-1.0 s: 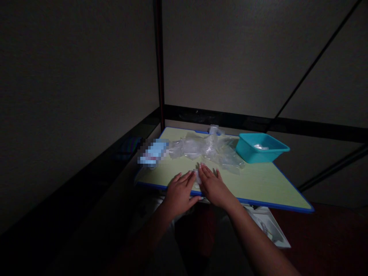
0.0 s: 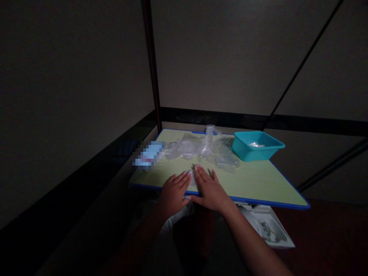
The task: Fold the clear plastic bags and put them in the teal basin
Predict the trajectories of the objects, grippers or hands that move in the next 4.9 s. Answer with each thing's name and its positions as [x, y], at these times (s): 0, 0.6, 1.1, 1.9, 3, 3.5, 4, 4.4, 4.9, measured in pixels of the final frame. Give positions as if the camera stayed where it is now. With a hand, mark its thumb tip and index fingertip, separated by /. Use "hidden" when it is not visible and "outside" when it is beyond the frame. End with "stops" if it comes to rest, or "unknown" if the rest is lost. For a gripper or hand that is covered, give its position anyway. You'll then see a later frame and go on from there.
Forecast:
clear plastic bag: [193, 182] [194, 181] [193, 181] [199, 179] [199, 178] [229, 151] [251, 144] [253, 147] [254, 149]
left hand: [190, 197]/[193, 178] [193, 198]/[196, 175] [193, 201]/[195, 173] [208, 204]/[207, 170] [204, 168]/[203, 157] [236, 140]/[231, 144] [233, 150]/[229, 150] [234, 153]/[231, 154] [231, 154]/[230, 153]
right hand: [190, 198]/[194, 169] [191, 203]/[193, 175] [190, 205]/[195, 174] [219, 167]/[212, 168] [208, 178]/[208, 180] [239, 141]/[242, 146] [253, 135]/[256, 139] [243, 140]/[244, 140] [245, 142]/[249, 140]

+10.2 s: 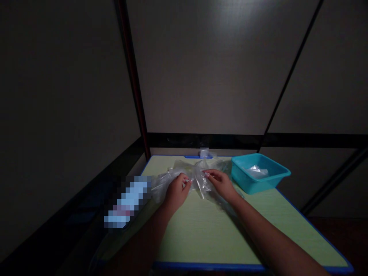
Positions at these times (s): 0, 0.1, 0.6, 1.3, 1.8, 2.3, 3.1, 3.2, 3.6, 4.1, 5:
clear plastic bag: [201, 181] [202, 181] [201, 181] [196, 188] [202, 198] [201, 220] [204, 217] [205, 216] stops
left hand: [191, 181]/[189, 181] [189, 177]/[188, 178] [195, 182]/[191, 181] [195, 184]/[195, 183] [193, 199]/[189, 200] [186, 217]/[186, 201] [191, 237]/[193, 211] [191, 235]/[193, 212] [189, 233]/[193, 212] [189, 233]/[193, 212] [190, 236]/[193, 213]
right hand: [206, 174]/[203, 173] [206, 175]/[203, 173] [212, 173]/[209, 172] [202, 191]/[199, 176] [221, 187]/[218, 186] [219, 201]/[216, 189] [216, 232]/[216, 210] [221, 230]/[223, 208] [222, 231]/[224, 209] [223, 231]/[219, 215] [224, 206]/[225, 201]

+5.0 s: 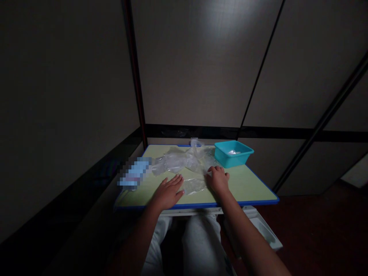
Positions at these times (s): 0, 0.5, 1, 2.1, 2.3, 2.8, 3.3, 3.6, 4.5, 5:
clear plastic bag: [193, 185] [190, 186] [194, 185] [193, 187] [195, 185] [193, 187] [191, 183] [190, 184] [176, 185] [177, 182]
left hand: [183, 192]/[185, 180] [183, 192]/[185, 180] [183, 193]/[185, 180] [194, 205]/[189, 182] [199, 214]/[192, 181] [198, 214]/[191, 181] [199, 216]/[191, 182] [199, 216]/[191, 182] [198, 208]/[193, 189] [200, 215]/[190, 194]
right hand: [207, 174]/[208, 172] [188, 192]/[187, 179] [203, 187]/[206, 175] [199, 190]/[198, 180] [204, 200]/[201, 197] [195, 191]/[200, 192] [192, 183]/[201, 185] [190, 184]/[194, 179] [185, 191]/[184, 176] [190, 194]/[189, 175]

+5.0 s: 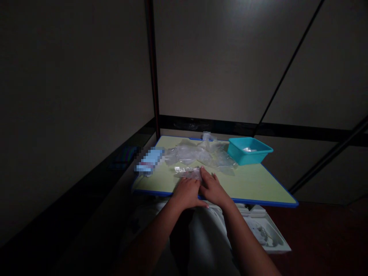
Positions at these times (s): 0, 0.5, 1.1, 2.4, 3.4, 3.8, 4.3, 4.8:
clear plastic bag: [189, 173] [188, 173] [185, 178] [185, 180] [191, 178] [192, 178] [195, 180] [195, 179]
left hand: [210, 207]/[201, 186] [208, 206]/[200, 183] [195, 202]/[193, 184] [186, 190]/[180, 174] [203, 180]/[201, 169] [193, 183]/[189, 171] [201, 189]/[197, 173] [205, 199]/[194, 174]
right hand: [201, 186]/[200, 168] [203, 184]/[202, 168] [203, 184]/[193, 169] [190, 188]/[190, 172] [193, 192]/[194, 176] [193, 193]/[196, 174] [217, 170]/[211, 166] [205, 177]/[207, 182]

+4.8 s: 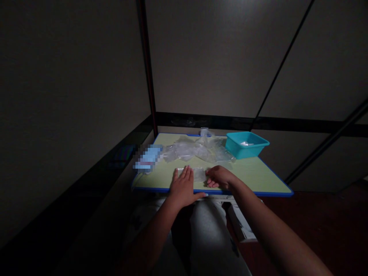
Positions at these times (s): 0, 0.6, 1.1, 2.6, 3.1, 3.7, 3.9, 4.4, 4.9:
clear plastic bag: [195, 175] [192, 173] [184, 171] [187, 172] [181, 172] [180, 172] [181, 173] [182, 175] [182, 177]
right hand: [205, 172]/[207, 176] [200, 170]/[204, 173] [189, 172]/[191, 174] [190, 170]/[192, 173] [187, 170]/[187, 174] [182, 169]/[182, 175] [185, 173]/[185, 176] [185, 185]/[181, 170] [185, 186]/[181, 171]

